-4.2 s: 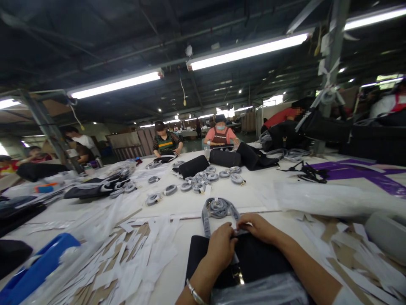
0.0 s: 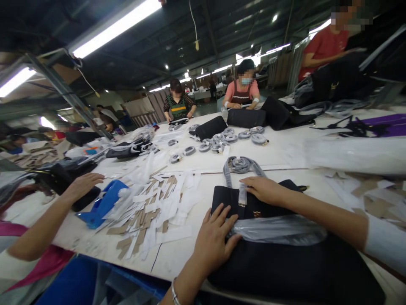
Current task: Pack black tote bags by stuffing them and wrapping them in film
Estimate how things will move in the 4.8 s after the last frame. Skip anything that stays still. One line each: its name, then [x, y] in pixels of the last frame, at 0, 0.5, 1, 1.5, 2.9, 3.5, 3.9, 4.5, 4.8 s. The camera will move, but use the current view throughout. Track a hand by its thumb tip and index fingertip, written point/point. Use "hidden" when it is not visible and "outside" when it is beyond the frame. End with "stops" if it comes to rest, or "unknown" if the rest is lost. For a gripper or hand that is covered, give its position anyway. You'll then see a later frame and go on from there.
black tote bag with coiled strap: [282, 246] [282, 245] [284, 245] [282, 243] [283, 249] [284, 247] [281, 249] [273, 246] [274, 244]
clear plastic film band: [278, 230] [278, 230] [281, 236] [276, 231] [288, 244] [283, 237] [280, 225] stops
left hand: [242, 236]/[240, 216] [245, 230]/[242, 214] [252, 223]/[252, 226] [249, 214]/[252, 211] [269, 218]/[266, 226] [267, 216]/[260, 227] [265, 227]/[264, 213] [262, 222]/[265, 209] [260, 226]/[266, 210]
right hand: [246, 188]/[239, 183] [246, 202]/[238, 203] [261, 207]/[253, 212] [258, 201]/[249, 204] [280, 238]/[282, 233] [293, 238]/[283, 232] [294, 231]/[271, 206] [314, 245]/[303, 225] [336, 242]/[317, 226]

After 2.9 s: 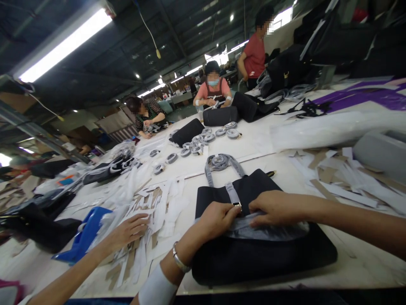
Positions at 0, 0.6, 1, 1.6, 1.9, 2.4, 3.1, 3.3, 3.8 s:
black tote bag with coiled strap: [257, 233] [257, 230] [256, 233] [252, 233] [252, 230] [243, 231] [244, 228] [245, 225] [243, 223]
clear plastic film band: [260, 228] [255, 222] [253, 212] [254, 212] [257, 212] [253, 209] [245, 206] [242, 208] [238, 207]
left hand: [241, 208]/[242, 216] [239, 207]/[237, 218] [240, 217]/[240, 204] [237, 214]/[240, 200] [237, 218]/[241, 201] [236, 214]/[238, 198] [263, 206]/[265, 198] [268, 199]/[270, 199] [278, 196]/[272, 199]
right hand: [252, 225]/[256, 219] [262, 222]/[254, 219] [263, 214]/[242, 197] [281, 223]/[271, 207] [295, 215]/[281, 205] [280, 237]/[268, 209] [287, 219]/[274, 201] [294, 219]/[282, 203] [276, 218]/[278, 203]

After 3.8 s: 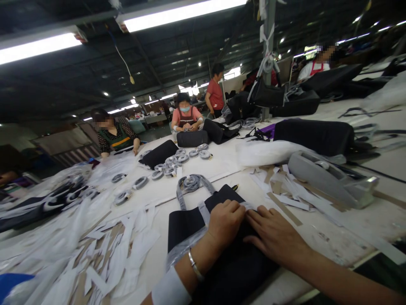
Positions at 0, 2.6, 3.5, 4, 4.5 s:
black tote bag with coiled strap: [219, 247] [207, 234] [221, 234] stops
clear plastic film band: [213, 230] [207, 245] [222, 239] stops
small brown cardboard piece: hidden [112, 236] [126, 222] [185, 210] [181, 209]
left hand: [244, 212]/[241, 216] [136, 235]/[134, 234] [122, 191]/[122, 190] [176, 187]/[178, 188] [178, 200]/[180, 202]
right hand: [245, 235]/[245, 219] [173, 248]/[161, 255] [171, 210]/[165, 201] [180, 192]/[176, 194] [177, 198]/[171, 198]

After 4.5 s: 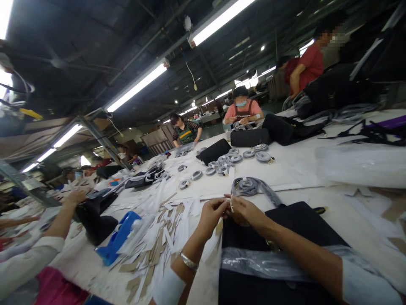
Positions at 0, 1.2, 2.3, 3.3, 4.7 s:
small brown cardboard piece: [233, 212] [247, 222] hidden hidden [214, 219]
right hand: [230, 200]/[224, 197] [230, 201]/[233, 210] [246, 199]/[246, 207] [239, 191]/[235, 196] [241, 200]/[237, 201]

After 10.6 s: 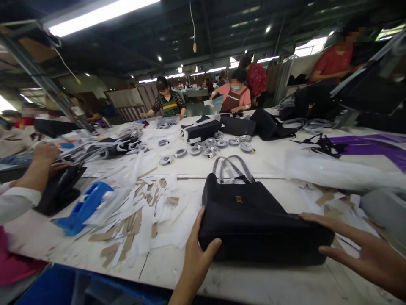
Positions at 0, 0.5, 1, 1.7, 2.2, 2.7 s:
black tote bag with gold clasp: [260, 222] [269, 233] [246, 216] [262, 214] [242, 203] [234, 193]
left hand: [215, 236]/[200, 210] [224, 246]/[213, 219] [230, 257]/[213, 223] [206, 201]/[220, 208] [220, 182]/[222, 180] [172, 177]/[167, 176]
right hand: [322, 248]/[308, 218] [257, 195]/[249, 188] [239, 189]/[238, 186] [243, 162]/[251, 171] unknown

